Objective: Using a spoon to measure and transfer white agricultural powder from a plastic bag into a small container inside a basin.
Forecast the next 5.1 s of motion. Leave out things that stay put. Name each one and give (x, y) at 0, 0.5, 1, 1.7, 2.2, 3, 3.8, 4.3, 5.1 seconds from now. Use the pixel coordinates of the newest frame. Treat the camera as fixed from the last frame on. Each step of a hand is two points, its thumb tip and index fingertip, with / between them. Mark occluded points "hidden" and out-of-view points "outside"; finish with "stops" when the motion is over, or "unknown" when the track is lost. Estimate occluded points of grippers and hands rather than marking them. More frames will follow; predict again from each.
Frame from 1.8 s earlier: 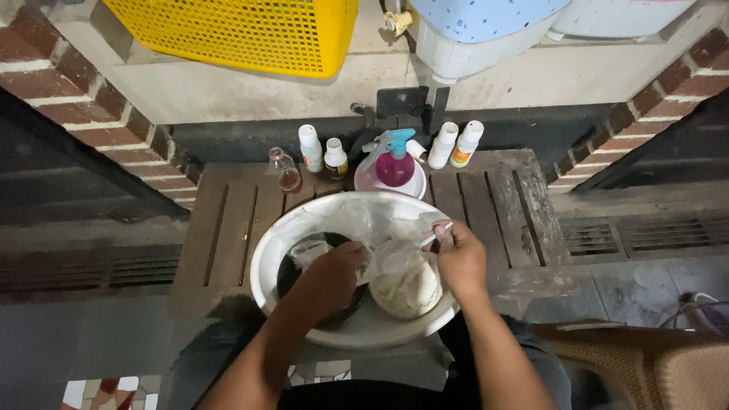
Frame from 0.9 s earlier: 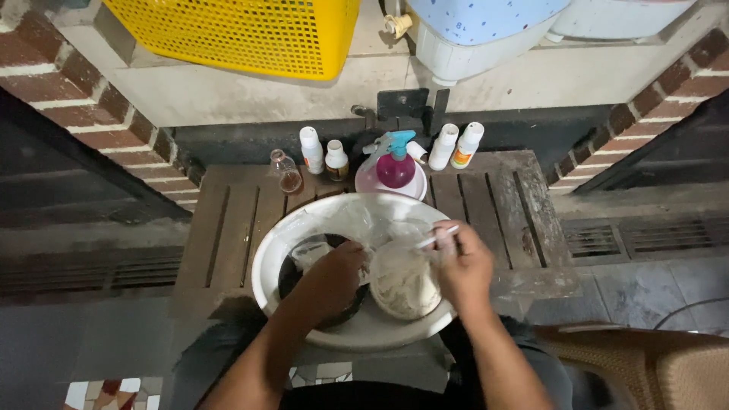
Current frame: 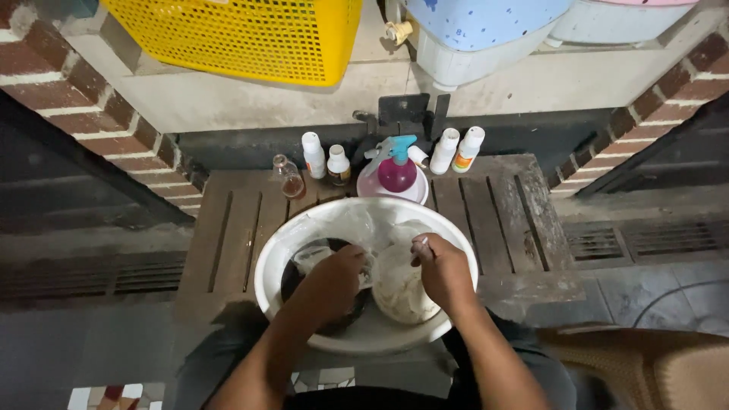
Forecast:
white plastic spoon: (415, 252) (415, 250) (425, 248) (419, 248) (419, 249) (432, 250) (425, 249) (419, 250) (429, 250)
left hand: (355, 284)/(355, 265) (357, 270)/(354, 256) (361, 275)/(360, 262) (363, 267)/(357, 254) (367, 274)/(365, 253) (368, 274)/(366, 276) (366, 273)/(360, 265) (367, 271)/(368, 265) (367, 274)/(362, 272)
right hand: (419, 244)/(410, 248) (421, 244)/(413, 247) (438, 236)/(432, 236) (430, 236)/(422, 236) (432, 236)/(425, 237) (459, 234)/(445, 232) (436, 240)/(431, 236) (424, 240)/(420, 240) (448, 233)/(442, 234)

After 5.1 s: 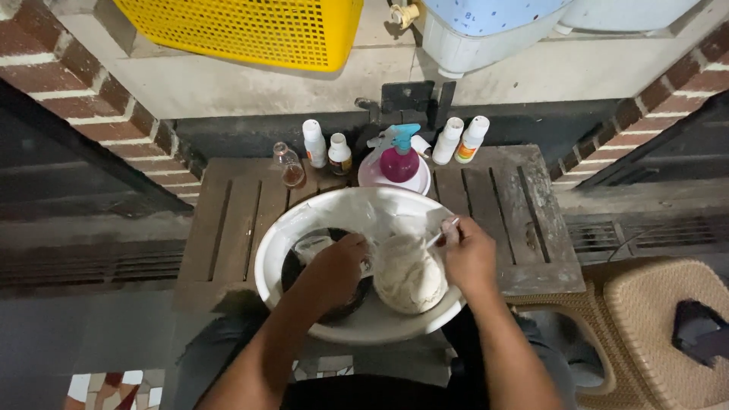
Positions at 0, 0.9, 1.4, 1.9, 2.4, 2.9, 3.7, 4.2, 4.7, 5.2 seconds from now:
white plastic spoon: (432, 240) (414, 239) (416, 239) (430, 239) (413, 245) (415, 243) (423, 237) (420, 240) (435, 234) (435, 235)
left hand: (369, 264)/(363, 262) (369, 258)/(368, 248) (366, 263)/(369, 250) (371, 260)/(367, 250) (368, 259)/(365, 254) (362, 264)/(359, 259) (367, 262)/(366, 256) (367, 261)/(367, 256) (367, 255)/(374, 248) (357, 262)/(355, 252)
right hand: (451, 224)/(445, 225) (421, 230)/(410, 233) (426, 228)/(415, 230) (456, 223)/(445, 220) (423, 240)/(413, 233) (420, 233)/(410, 237) (432, 227)/(424, 226) (429, 230)/(418, 232) (456, 223)/(443, 221) (448, 224)/(443, 220)

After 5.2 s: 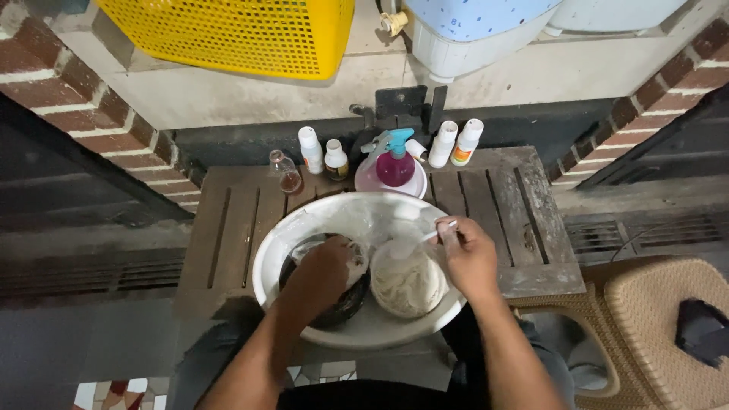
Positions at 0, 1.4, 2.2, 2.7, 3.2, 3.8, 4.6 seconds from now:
white plastic spoon: (426, 238) (438, 258) stops
small clear plastic pouch of white powder: (358, 262) (373, 246) (371, 250) (367, 249) (367, 253) (375, 258) (378, 260)
left hand: (354, 267)/(353, 257) (366, 251)/(375, 235) (356, 252)/(368, 234) (355, 244)/(364, 228) (355, 244)/(365, 227) (368, 254)/(376, 238) (365, 246)/(367, 245)
right hand: (442, 226)/(438, 223) (383, 244)/(385, 235) outside/(526, 274) (541, 342)/(517, 327) unknown

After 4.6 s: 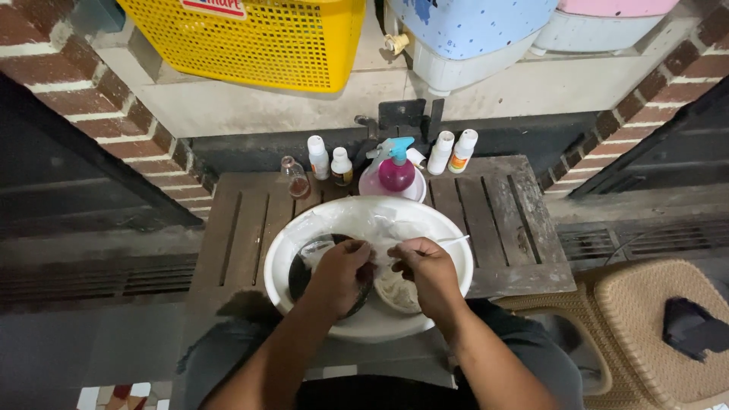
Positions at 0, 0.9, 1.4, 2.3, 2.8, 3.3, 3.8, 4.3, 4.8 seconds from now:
white plastic spoon: (445, 240) (445, 240) (445, 240) (445, 240) (432, 246) (430, 248) (428, 248) (416, 242) (401, 246)
small clear plastic pouch of white powder: (383, 257) (377, 267) (381, 269) (378, 269) (363, 257) (356, 259) (354, 261) stops
left hand: (370, 244)/(372, 245) (360, 266)/(363, 254) (370, 265)/(376, 262) (379, 281)/(374, 263) (358, 259)/(357, 253) (330, 267)/(339, 258) (332, 265)/(338, 268) (348, 263)/(352, 256) (349, 271)/(355, 250)
right hand: (397, 249)/(395, 251) (394, 262)/(395, 256) (392, 258)/(394, 252) (385, 267)/(383, 269) (458, 236)/(458, 226) (455, 251)/(453, 239) (455, 247)/(448, 247) (425, 238)/(425, 233) (406, 236)/(407, 233)

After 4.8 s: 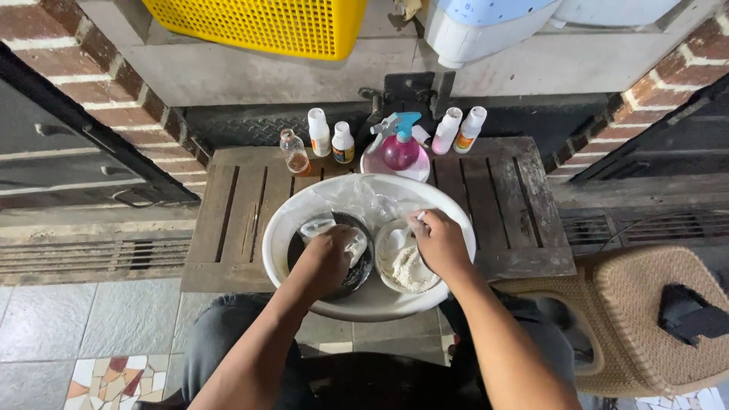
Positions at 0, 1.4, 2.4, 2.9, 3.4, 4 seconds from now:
white plastic spoon: (409, 228) (426, 227) (418, 236) (434, 231) (437, 227) (404, 236)
left hand: (352, 252)/(357, 231) (349, 245)/(359, 230) (356, 261)/(363, 251) (351, 248)/(356, 243) (350, 247)/(359, 232) (355, 245)/(364, 232)
right hand: (411, 219)/(411, 215) (432, 221)/(433, 220) (420, 229)/(420, 229) (438, 219)/(434, 228) (445, 217)/(437, 226) (413, 232)/(412, 233)

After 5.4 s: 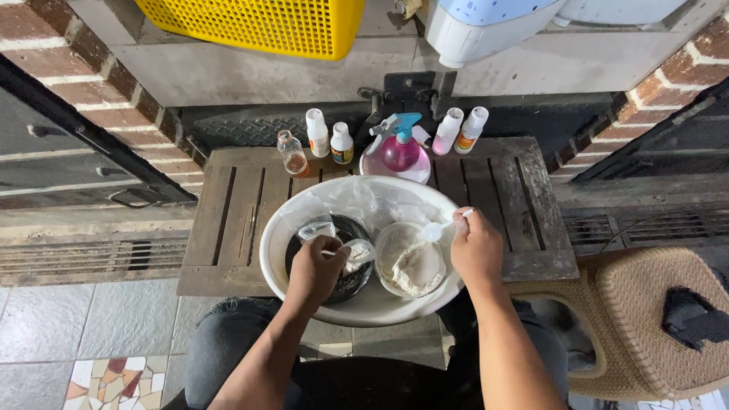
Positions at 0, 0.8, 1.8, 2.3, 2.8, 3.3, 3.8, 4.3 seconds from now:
white plastic spoon: (448, 223) (438, 224) (435, 234) (436, 231) (432, 232) (429, 232) (424, 233) (421, 235)
left hand: (347, 254)/(341, 246) (351, 272)/(346, 280) (348, 251)/(346, 262) (343, 252)/(340, 260) (344, 249)/(342, 252) (344, 256)/(354, 246) (346, 258)/(358, 238) (355, 259)/(360, 236)
right hand: (459, 217)/(458, 217) (450, 221)/(448, 219) (445, 231)/(444, 228) (455, 227)/(453, 228) (445, 227)/(444, 227) (442, 227)/(442, 226) (438, 227)/(437, 227) (441, 229)/(437, 232)

